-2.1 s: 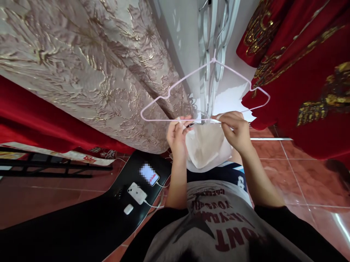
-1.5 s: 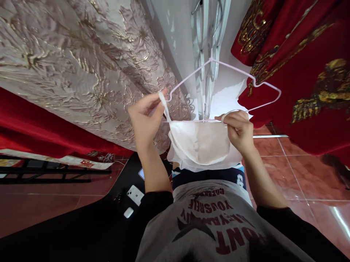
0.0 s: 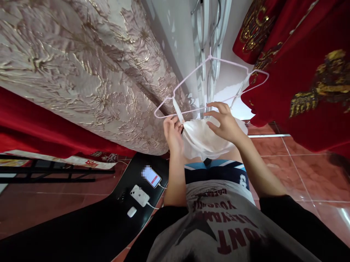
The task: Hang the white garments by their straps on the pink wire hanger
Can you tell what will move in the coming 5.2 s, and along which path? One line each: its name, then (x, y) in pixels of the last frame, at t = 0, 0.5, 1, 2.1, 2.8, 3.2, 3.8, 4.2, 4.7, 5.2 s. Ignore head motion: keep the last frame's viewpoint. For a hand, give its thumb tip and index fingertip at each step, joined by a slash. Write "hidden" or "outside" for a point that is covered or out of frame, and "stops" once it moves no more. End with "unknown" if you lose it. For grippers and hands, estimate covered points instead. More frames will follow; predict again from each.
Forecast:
pink wire hanger: (211, 87) (216, 93) (202, 95) (211, 96) (218, 93) (218, 95) (212, 93) (211, 95) (217, 91) (211, 93)
white strappy garment: (207, 140) (213, 144) (208, 143) (216, 147) (194, 144) (202, 148) (217, 142) (206, 146) (207, 140) (202, 141)
left hand: (172, 118)/(173, 118) (147, 115)/(150, 106) (169, 119)/(175, 123) (169, 117)/(174, 123) (153, 125)/(119, 119) (176, 106)/(169, 87) (165, 116)/(168, 120) (166, 114)/(169, 120) (174, 126)/(181, 127) (126, 124)/(131, 110)
right hand: (209, 123)/(204, 117) (217, 124)/(213, 125) (223, 124)/(223, 117) (287, 114)/(286, 103) (223, 122)/(213, 124) (220, 123)/(212, 125) (282, 105)/(293, 96) (256, 96)/(258, 95) (217, 118)/(212, 115) (213, 123)/(206, 120)

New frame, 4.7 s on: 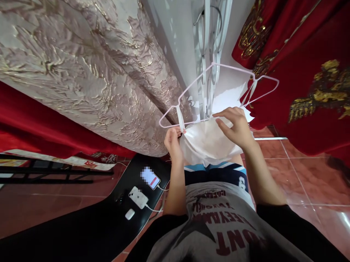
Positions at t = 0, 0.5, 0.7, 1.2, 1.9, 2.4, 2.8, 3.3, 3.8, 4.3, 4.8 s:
pink wire hanger: (215, 95) (210, 97) (208, 98) (202, 99) (207, 98) (213, 96) stops
white strappy garment: (207, 142) (202, 142) (196, 143) (215, 146) (218, 147) (199, 145) (201, 145) (201, 147) (204, 147) (200, 144) (221, 142)
left hand: (175, 128)/(181, 129) (129, 126)/(134, 113) (156, 125)/(155, 119) (174, 118)/(178, 124) (179, 119)/(181, 124) (154, 130)/(140, 124) (145, 119)/(120, 105) (166, 108)/(141, 83) (169, 104)/(170, 101) (165, 117)/(164, 117) (168, 118)/(165, 123)
right hand: (216, 120)/(212, 118) (212, 125)/(206, 123) (209, 129)/(202, 125) (234, 110)/(233, 107) (249, 120)/(251, 118) (225, 117)/(219, 116) (228, 119)/(222, 117) (225, 120)/(218, 118) (226, 123)/(218, 121) (221, 124)/(213, 119) (268, 103)/(279, 92)

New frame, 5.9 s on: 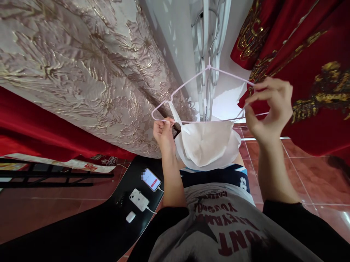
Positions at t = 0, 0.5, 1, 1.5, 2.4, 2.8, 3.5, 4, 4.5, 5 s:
pink wire hanger: (211, 98) (213, 95) (212, 97) (205, 97) (201, 101) (206, 100) (225, 103) (211, 97) stops
white strappy garment: (207, 144) (205, 143) (211, 146) (200, 144) (218, 146) (216, 149) (222, 150) (203, 148) (196, 146) (200, 147)
left hand: (169, 120)/(163, 127) (186, 126)/(178, 122) (167, 121)/(173, 116) (167, 123)/(168, 119) (179, 118)/(184, 114) (181, 118)/(183, 114) (192, 120)/(189, 122) (192, 122)/(185, 122) (152, 125)/(154, 122) (172, 103)/(172, 103)
right hand: (244, 106)/(245, 107) (208, 124)/(202, 118) (212, 123)/(203, 122) (204, 132)/(195, 124) (266, 113)/(274, 103) (274, 118)/(279, 106) (292, 120)/(277, 110) (216, 123)/(211, 117) (218, 119)/(214, 121) (217, 122)/(211, 122)

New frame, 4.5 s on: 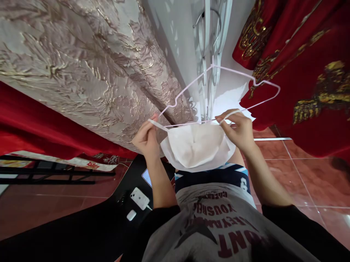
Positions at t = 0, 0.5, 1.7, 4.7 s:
pink wire hanger: (214, 97) (213, 97) (210, 99) (218, 88)
white strappy garment: (197, 146) (200, 147) (204, 145) (228, 155)
left hand: (154, 124)/(155, 122) (174, 103)/(174, 103) (158, 112)/(159, 116) (210, 170)/(207, 167)
right hand: (220, 119)/(215, 121) (219, 122)/(212, 122) (244, 98)/(245, 94) unknown

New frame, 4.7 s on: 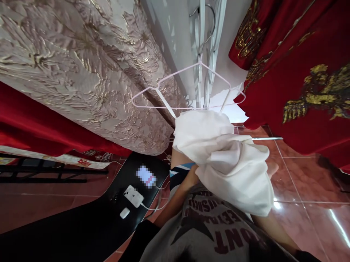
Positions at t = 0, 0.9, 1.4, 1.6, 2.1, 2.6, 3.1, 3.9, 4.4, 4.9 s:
pink wire hanger: (194, 89) (194, 89) (194, 89) (208, 94) (211, 95) (208, 96) (206, 98) (192, 99) (192, 99) (211, 97)
white strappy garment: (221, 153) (222, 138) (219, 140) (214, 143) (210, 147) (209, 148) (208, 146) (212, 149) (217, 150) (207, 150)
left hand: (204, 168)/(201, 165) (187, 160)/(187, 154) (191, 118)/(191, 117) (182, 118)/(185, 122) (167, 124)/(172, 122) (171, 117)/(168, 112) (147, 109)/(151, 97) (175, 117)/(178, 123) (172, 116)/(176, 123) (160, 128)/(145, 123)

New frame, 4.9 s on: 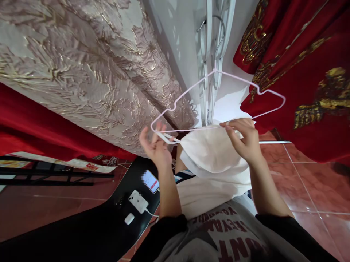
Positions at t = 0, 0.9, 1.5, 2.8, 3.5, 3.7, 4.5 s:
white strappy garment: (213, 156) (208, 157) (209, 157) (210, 156) (223, 154) (225, 154) (213, 154)
left hand: (166, 134)/(151, 129) (172, 114)/(164, 107) (167, 112)/(172, 110) (176, 122)/(180, 122) (171, 116)/(177, 124) (173, 117)/(177, 124) (176, 125)/(172, 122)
right hand: (225, 127)/(219, 130) (226, 130)/(220, 135) (233, 133)/(224, 135) (230, 131)/(223, 134) (305, 97)/(296, 100) (298, 119)/(294, 100) (214, 135)/(210, 126)

